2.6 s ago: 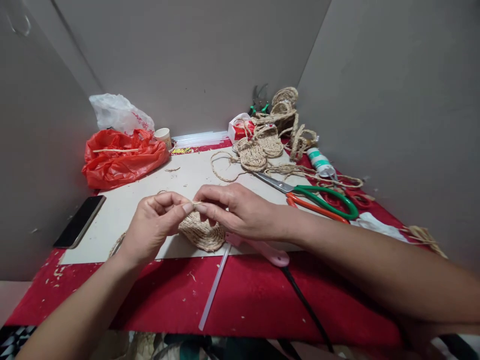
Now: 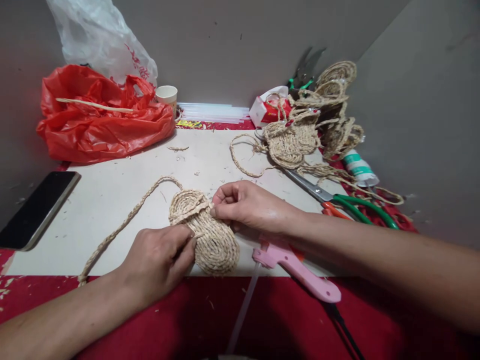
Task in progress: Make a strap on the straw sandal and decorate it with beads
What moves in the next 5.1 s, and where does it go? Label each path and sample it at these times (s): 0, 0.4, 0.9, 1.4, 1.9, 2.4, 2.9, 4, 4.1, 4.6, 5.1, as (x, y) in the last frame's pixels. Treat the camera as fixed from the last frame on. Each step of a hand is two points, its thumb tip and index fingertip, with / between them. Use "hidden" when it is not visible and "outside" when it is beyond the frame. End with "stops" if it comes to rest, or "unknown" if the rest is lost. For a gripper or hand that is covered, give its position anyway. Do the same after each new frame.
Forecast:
woven straw sandal: (205, 232) (206, 234) (221, 277) (209, 285) (211, 291) (212, 292) (205, 278) (205, 331) (203, 330) (194, 308) (202, 292)
braided straw rope: (139, 207) (141, 205) (79, 287) (118, 213) (121, 211) (122, 210) (120, 218) (116, 234) (117, 232) (137, 210) (138, 201)
left hand: (191, 242)/(187, 255) (192, 243)/(188, 255) (200, 237)/(203, 234) (204, 231)/(204, 235) (204, 232)/(205, 236) (200, 229)/(200, 231) (211, 295)/(213, 302) (214, 293)/(206, 311) (212, 293)/(205, 308) (178, 267)/(201, 236) (185, 258)/(194, 248)
right hand: (213, 217)/(217, 212) (213, 221)/(219, 214) (229, 245)/(225, 238) (218, 255)/(215, 256) (218, 261)/(217, 255) (223, 258)/(220, 254) (211, 272)/(222, 259) (207, 307)/(211, 289) (205, 303)/(209, 285) (198, 281)/(207, 274) (199, 269)/(210, 263)

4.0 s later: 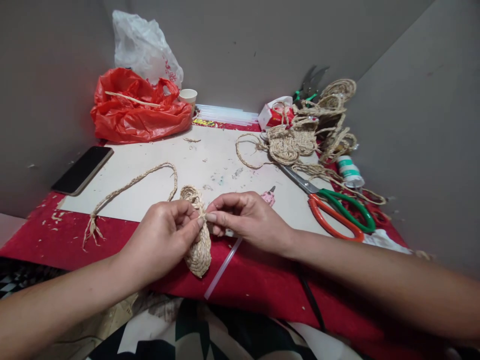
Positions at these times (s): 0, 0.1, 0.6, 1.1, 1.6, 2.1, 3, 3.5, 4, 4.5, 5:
woven straw sandal: (198, 240) (197, 239) (193, 229) (199, 224) (199, 222) (199, 223) (193, 228) (190, 234) (187, 238) (206, 196) (217, 183)
braided straw rope: (150, 171) (151, 170) (163, 162) (163, 160) (161, 161) (153, 166) (142, 172) (144, 172) (144, 173) (165, 180) (176, 188)
left hand: (207, 220)/(200, 233) (206, 219)/(200, 232) (185, 205)/(203, 190) (189, 207)/(196, 202) (194, 206)/(206, 200) (191, 205)/(200, 199) (187, 209)/(196, 206) (185, 214)/(194, 199) (186, 217)/(195, 202) (162, 153)/(167, 153) (182, 198)/(182, 183)
right hand: (201, 221)/(205, 221) (200, 218)/(205, 220) (197, 207)/(204, 213) (199, 199)/(207, 209) (198, 198)/(206, 205) (204, 201)/(200, 209) (196, 210)/(199, 213) (200, 222)/(195, 218) (195, 223)/(196, 223) (215, 186)/(223, 185) (228, 175)/(236, 173)

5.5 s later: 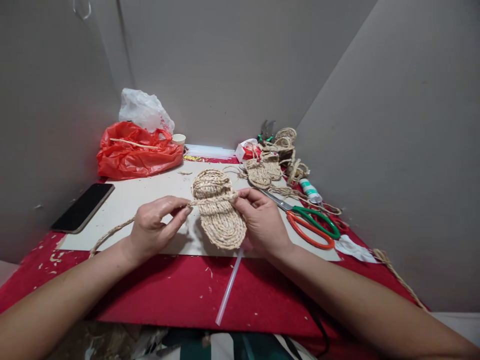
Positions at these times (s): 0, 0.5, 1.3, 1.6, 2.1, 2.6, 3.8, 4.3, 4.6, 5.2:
woven straw sandal: (218, 210) (217, 213) (214, 206) (224, 198) (237, 190) (239, 186) (226, 198) (220, 203) (226, 202) (221, 209)
braided straw rope: (124, 225) (120, 233) (125, 233) (139, 239) (200, 219) (206, 220) (154, 246) (156, 246) (205, 205) (208, 203)
left hand: (187, 213)/(191, 209) (197, 211)/(191, 207) (200, 204)/(189, 202) (210, 195)/(195, 193) (214, 185)/(205, 182) (225, 186)/(218, 179) (218, 188)/(213, 188) (219, 196)/(201, 163) (221, 207)/(207, 155) (220, 208)/(215, 163)
right hand: (228, 200)/(235, 200) (228, 201)/(233, 203) (231, 201)/(233, 201) (240, 193)/(242, 193) (257, 184)/(256, 185) (257, 180)/(257, 184) (242, 191)/(242, 193) (236, 198)/(237, 200) (240, 196)/(238, 199) (233, 202)/(233, 204)

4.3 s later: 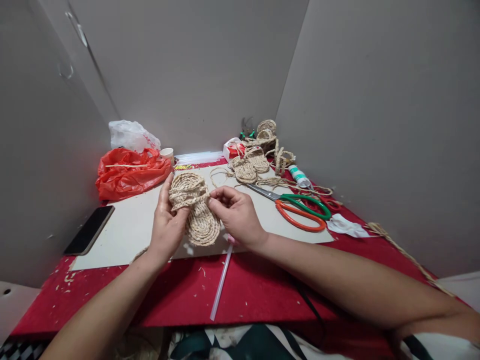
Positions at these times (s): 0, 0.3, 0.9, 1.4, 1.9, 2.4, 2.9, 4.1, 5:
woven straw sandal: (195, 208) (197, 207) (196, 213) (196, 221) (197, 218) (197, 219) (197, 218) (199, 204) (200, 199)
braided straw rope: (140, 254) (179, 212) (184, 209) (182, 207) (183, 210) (182, 206) (180, 205) (182, 200) (180, 236)
left hand: (192, 202)/(175, 176) (196, 211)/(169, 171) (194, 212)/(182, 175) (195, 212)/(187, 183) (196, 212)/(187, 187) (195, 208)/(187, 188) (193, 208)/(185, 188) (173, 207)/(165, 200) (178, 199)/(178, 201)
right hand: (207, 201)/(209, 202) (210, 199)/(210, 201) (207, 205)/(207, 207) (205, 209)/(206, 211) (204, 206)/(207, 207) (205, 205)/(209, 207) (204, 206)/(207, 207) (212, 190)/(214, 192) (211, 188)/(213, 190)

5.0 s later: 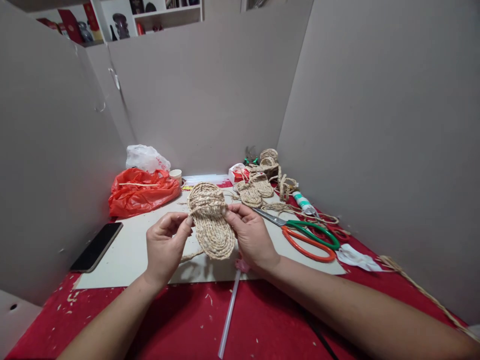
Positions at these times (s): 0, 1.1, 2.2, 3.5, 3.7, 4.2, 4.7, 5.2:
woven straw sandal: (211, 221) (212, 252) (211, 256) (200, 273) (198, 274) (199, 270) (199, 272) (202, 264)
braided straw rope: (191, 256) (205, 236) (191, 241) (177, 272) (175, 275) (176, 274) (177, 276) (180, 272)
left hand: (191, 220)/(191, 221) (202, 239)/(200, 241) (197, 246)/(199, 233) (197, 258)/(208, 242) (194, 258)/(206, 241) (192, 256)/(204, 235) (191, 257)/(205, 233) (194, 255)/(205, 230)
right hand: (222, 211)/(223, 213) (211, 239)/(209, 238) (213, 250)/(211, 246) (204, 260)/(206, 261) (205, 263)/(204, 261) (199, 260)/(204, 259) (203, 260)/(205, 258) (201, 249)/(203, 248)

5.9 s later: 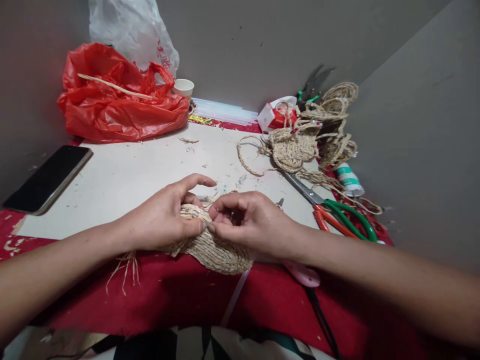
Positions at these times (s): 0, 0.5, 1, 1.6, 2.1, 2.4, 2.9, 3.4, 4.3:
woven straw sandal: (212, 245) (211, 247) (210, 249) (211, 252) (209, 256) (212, 256) (213, 258) (215, 257) (217, 258)
braided straw rope: (176, 249) (193, 214) (194, 216) (194, 218) (196, 219) (196, 219) (199, 222) (199, 222) (205, 228)
left hand: (206, 227)/(216, 189) (206, 226)/(220, 190) (205, 229)/(219, 191) (207, 232)/(221, 199) (206, 228)/(218, 204) (207, 232)/(218, 200) (203, 232)/(216, 199) (209, 234)/(219, 201) (186, 201)/(197, 216)
right hand: (213, 227)/(214, 230) (213, 230)/(213, 227) (214, 231)/(222, 233) (214, 231)/(216, 230) (213, 232)/(219, 232) (215, 235)/(217, 231) (214, 236)/(222, 234) (216, 238)/(215, 230) (227, 237)/(237, 238)

